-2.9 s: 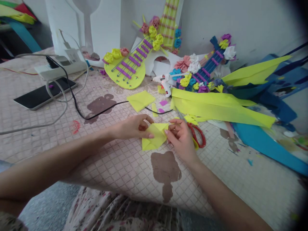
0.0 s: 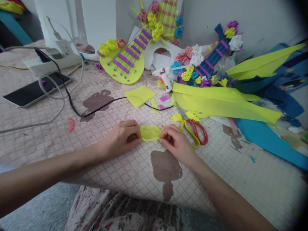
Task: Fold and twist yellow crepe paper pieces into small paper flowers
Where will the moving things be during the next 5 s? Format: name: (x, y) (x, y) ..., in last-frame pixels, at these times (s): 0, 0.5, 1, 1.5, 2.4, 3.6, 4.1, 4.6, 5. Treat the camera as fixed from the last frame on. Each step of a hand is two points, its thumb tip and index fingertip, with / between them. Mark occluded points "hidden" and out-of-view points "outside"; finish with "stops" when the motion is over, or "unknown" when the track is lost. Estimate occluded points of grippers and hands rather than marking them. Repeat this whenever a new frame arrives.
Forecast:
left hand: (140, 139)/(138, 140) (140, 137)/(138, 140) (139, 138)/(137, 140) (139, 138)/(137, 140) (140, 137)/(137, 139) (146, 137)/(142, 137) (144, 138)/(142, 137) (143, 137)/(141, 135) (137, 136)/(141, 127)
right hand: (162, 140)/(162, 140) (161, 140)/(162, 141) (162, 139)/(162, 140) (162, 139)/(161, 140) (161, 138)/(162, 140) (156, 136)/(158, 137) (155, 137)/(160, 135) (164, 138)/(164, 135) (163, 136)/(162, 135)

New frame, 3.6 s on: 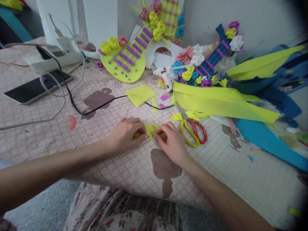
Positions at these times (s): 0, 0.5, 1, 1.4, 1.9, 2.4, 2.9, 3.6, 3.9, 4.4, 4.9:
folded yellow crepe paper piece: (151, 130) (152, 131) (153, 131) (148, 132) (150, 134) (150, 132) (159, 125) (159, 137) stops
left hand: (146, 136)/(142, 135) (144, 136)/(142, 135) (144, 136)/(141, 133) (138, 134)/(141, 126) (150, 129)/(151, 125) (151, 126)/(148, 124) (158, 124)/(160, 127) (159, 122)/(153, 127) (163, 126)/(156, 132) stops
right hand: (157, 135)/(158, 135) (156, 135)/(160, 134) (164, 136)/(164, 133) (163, 135)/(163, 133) (167, 130)/(166, 128) (172, 128)/(170, 126) (166, 133)/(163, 129) (163, 132)/(165, 128) (162, 133)/(165, 130) (163, 134)/(166, 130) (164, 133)/(166, 129)

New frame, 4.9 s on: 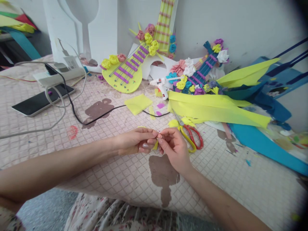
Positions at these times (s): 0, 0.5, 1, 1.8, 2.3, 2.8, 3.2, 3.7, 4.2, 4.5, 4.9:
folded yellow crepe paper piece: (155, 145) (154, 145) (150, 140) stops
left hand: (160, 135)/(154, 139) (160, 135)/(153, 140) (153, 126)/(146, 128) (140, 140)/(142, 141) (141, 141)/(141, 143) (142, 139)/(141, 142) (142, 139)/(140, 142) (142, 141)/(141, 143) (142, 139)/(140, 142) stops
right hand: (160, 140)/(162, 136) (162, 138)/(162, 136) (169, 136)/(168, 141) (160, 146)/(157, 149) (161, 148)/(160, 150) (162, 146)/(162, 149) stops

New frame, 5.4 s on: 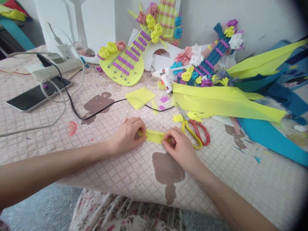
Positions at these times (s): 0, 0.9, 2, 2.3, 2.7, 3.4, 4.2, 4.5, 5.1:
left hand: (143, 135)/(143, 135) (145, 135)/(146, 132) (146, 135)/(148, 138) (145, 132)/(146, 136) (145, 129)/(142, 132) (144, 130)/(144, 130) (144, 129)/(144, 130) (143, 129)/(144, 129) (161, 140)/(158, 124)
right hand: (167, 141)/(166, 141) (164, 141)/(164, 139) (165, 141)/(160, 142) (165, 139)/(163, 141) (167, 135)/(166, 138) stops

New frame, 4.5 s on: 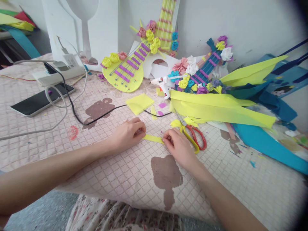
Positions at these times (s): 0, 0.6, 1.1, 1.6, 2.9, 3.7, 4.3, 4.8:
folded yellow crepe paper piece: (154, 139) (154, 138) (163, 140) (161, 136) (160, 136) (159, 138) (159, 139) (158, 142)
left hand: (143, 133)/(144, 134) (159, 144)/(157, 129) (160, 139)/(157, 142) (159, 136)/(157, 137) (153, 134)/(154, 133) (158, 141)/(157, 140) (156, 141)/(154, 139) (157, 140)/(157, 142)
right hand: (166, 139)/(166, 141) (166, 140)/(165, 143) (161, 144)/(162, 139) (164, 139)/(164, 142) (167, 138)/(165, 142) (162, 140)/(162, 141) (164, 143)/(160, 144) (162, 143)/(161, 147)

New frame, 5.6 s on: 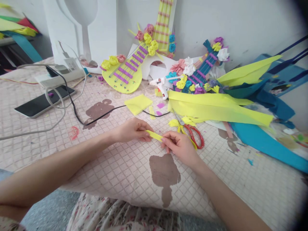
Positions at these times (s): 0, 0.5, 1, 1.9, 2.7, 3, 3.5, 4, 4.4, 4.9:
folded yellow crepe paper piece: (155, 135) (157, 134) (176, 116) (181, 121) stops
red and yellow scissors: (188, 133) (188, 133) (187, 134) (192, 123) (187, 131) stops
yellow crepe paper square: (139, 103) (139, 103) (139, 103) (139, 103) (141, 104) (141, 105) (143, 108) (151, 128) stops
left hand: (152, 136)/(155, 135) (151, 130)/(151, 132) (170, 116)/(168, 117) (175, 120)/(176, 123) (128, 108)/(135, 108) (135, 110)/(133, 113) (140, 118)/(139, 120) (152, 144)/(156, 140) (146, 139)/(146, 142) (146, 137)/(145, 139)
right hand: (162, 139)/(161, 142) (167, 136)/(163, 136) (185, 136)/(191, 131) (191, 130)/(199, 126) (167, 138)/(165, 140) (164, 139)/(163, 142) (162, 141)/(159, 142) (162, 140)/(160, 141) (160, 144)/(157, 140) (161, 141)/(159, 138)

